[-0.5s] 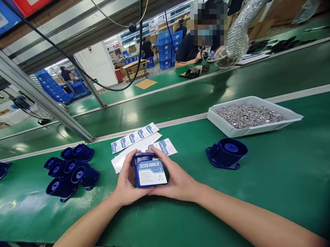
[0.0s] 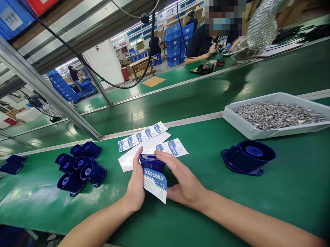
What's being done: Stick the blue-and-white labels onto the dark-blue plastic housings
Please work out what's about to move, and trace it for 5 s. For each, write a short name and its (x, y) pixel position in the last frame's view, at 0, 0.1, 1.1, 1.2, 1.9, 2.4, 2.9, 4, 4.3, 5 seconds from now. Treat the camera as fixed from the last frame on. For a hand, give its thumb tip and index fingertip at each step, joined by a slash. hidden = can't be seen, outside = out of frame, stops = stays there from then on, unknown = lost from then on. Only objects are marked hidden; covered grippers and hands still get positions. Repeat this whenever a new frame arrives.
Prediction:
dark-blue plastic housing: (153, 173) (152, 175) (155, 170) (155, 170) (159, 176) (157, 186) (152, 189) (158, 180) (148, 182) (152, 179)
blue-and-white label: (155, 184) (151, 186) (154, 176) (152, 173) (152, 177) (157, 186) (151, 189) (156, 181) (152, 182) (154, 178)
right hand: (154, 184)/(155, 158) (153, 183)/(153, 160) (159, 175)/(153, 160) (159, 174)/(152, 160) (158, 182)/(153, 155) (160, 206)/(157, 158) (154, 201)/(153, 162) (158, 196)/(157, 158) (157, 194)/(153, 157) (162, 186)/(158, 151)

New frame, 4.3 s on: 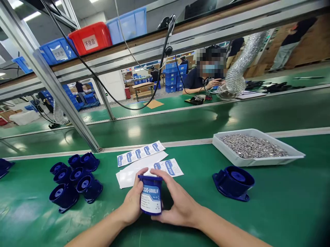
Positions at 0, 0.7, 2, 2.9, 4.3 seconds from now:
dark-blue plastic housing: (151, 195) (153, 192) (204, 176) hidden (230, 182)
dark-blue plastic housing: (90, 162) (90, 162) (90, 162) (90, 162) (162, 195)
blue-and-white label: (160, 167) (160, 167) (160, 167) (171, 158) hidden
white label backing sheet: (151, 172) (151, 172) (150, 173) (140, 173) (140, 173)
left hand: (142, 180)/(148, 170) (164, 216)/(141, 167) (141, 178)/(144, 164) (125, 164)/(124, 154) (167, 231)/(179, 225)
right hand: (154, 213)/(153, 173) (158, 205)/(158, 168) (202, 171)/(199, 164) (177, 172)/(174, 163) (170, 182)/(162, 162)

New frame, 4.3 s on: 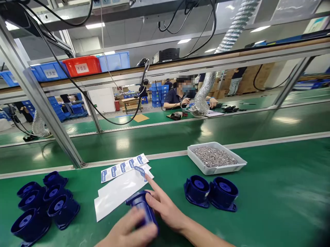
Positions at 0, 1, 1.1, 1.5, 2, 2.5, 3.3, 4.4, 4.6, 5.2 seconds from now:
dark-blue plastic housing: (143, 210) (130, 203) (130, 204) (130, 205) (127, 200) (130, 203) stops
blue-and-white label: hidden (151, 178) (150, 178) (147, 176) (144, 190) (140, 201) (139, 204) stops
left hand: outside/(156, 237) (136, 217)/(124, 183) (136, 217)/(123, 183) (136, 219)/(124, 183) (134, 208)/(121, 181) (135, 211)/(126, 182) stops
right hand: (148, 193)/(144, 174) (159, 183)/(156, 180) (159, 184)/(156, 184) (152, 188)/(152, 179) (148, 202)/(147, 189) (144, 197)/(147, 199) (144, 202)/(147, 204) stops

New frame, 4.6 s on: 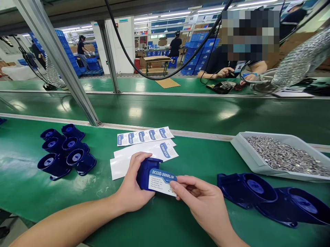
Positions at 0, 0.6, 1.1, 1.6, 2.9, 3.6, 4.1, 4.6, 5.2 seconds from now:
dark-blue plastic housing: (147, 174) (148, 174) (148, 174) (147, 175) (158, 184) (158, 176) (155, 176) (152, 176) (154, 178)
blue-and-white label: (162, 183) (162, 182) (163, 181) (162, 181) (168, 191) (162, 182) (153, 191) (154, 187) (150, 182)
left hand: (156, 186)/(153, 155) (154, 187)/(152, 156) (153, 188)/(152, 156) (157, 187)/(152, 157) (165, 201)/(166, 169) (163, 197)/(154, 155) (141, 163)/(142, 148) (149, 170)/(142, 152) (154, 167)/(143, 149)
right hand: (169, 182)/(170, 182) (170, 183)/(171, 183) (169, 182)/(170, 182) (169, 182)/(170, 180) (154, 198)/(157, 166) (166, 204)/(165, 153) (153, 193)/(168, 167) (162, 191)/(158, 168) (156, 188)/(159, 162)

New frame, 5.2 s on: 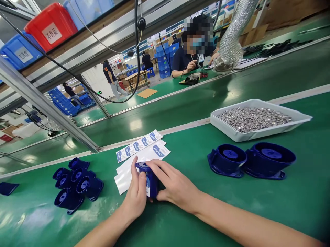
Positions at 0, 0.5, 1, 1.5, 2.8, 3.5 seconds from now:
dark-blue plastic housing: (148, 180) (147, 180) (147, 184) (143, 184) (149, 175) (145, 183)
blue-and-white label: (146, 184) (146, 183) (151, 187) (148, 190) (151, 177) (148, 189)
left hand: (142, 169)/(135, 158) (153, 178)/(133, 160) (132, 168)/(140, 156) (135, 172)/(137, 160) (161, 201)/(132, 163) (143, 177)/(136, 158)
right hand: (156, 189)/(145, 164) (162, 187)/(145, 165) (156, 202)/(150, 163) (152, 196)/(147, 167) (162, 186)/(155, 158) (165, 188)/(146, 167)

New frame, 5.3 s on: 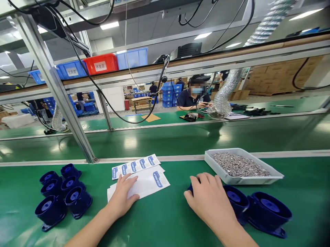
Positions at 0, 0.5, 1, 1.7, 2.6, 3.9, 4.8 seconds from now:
dark-blue plastic housing: (192, 190) hidden hidden (219, 199) stops
dark-blue plastic housing: (78, 202) (78, 202) (78, 202) (157, 213) (139, 207) stops
blue-and-white label: (160, 179) (167, 197) (171, 152) hidden (159, 170) (141, 196) (140, 197)
white label backing sheet: (139, 189) (152, 195) (136, 188) stops
left hand: (135, 195)/(137, 178) (137, 198)/(146, 186) (89, 201)/(99, 174) (151, 201)/(158, 201) (126, 185)/(150, 197) (135, 189)/(142, 196) (135, 189)/(142, 197)
right hand: (191, 185)/(191, 183) (173, 186)/(170, 188) (180, 176)/(180, 162) (158, 207)/(160, 170) (154, 217)/(161, 184) (152, 212)/(159, 219) (152, 208)/(160, 218)

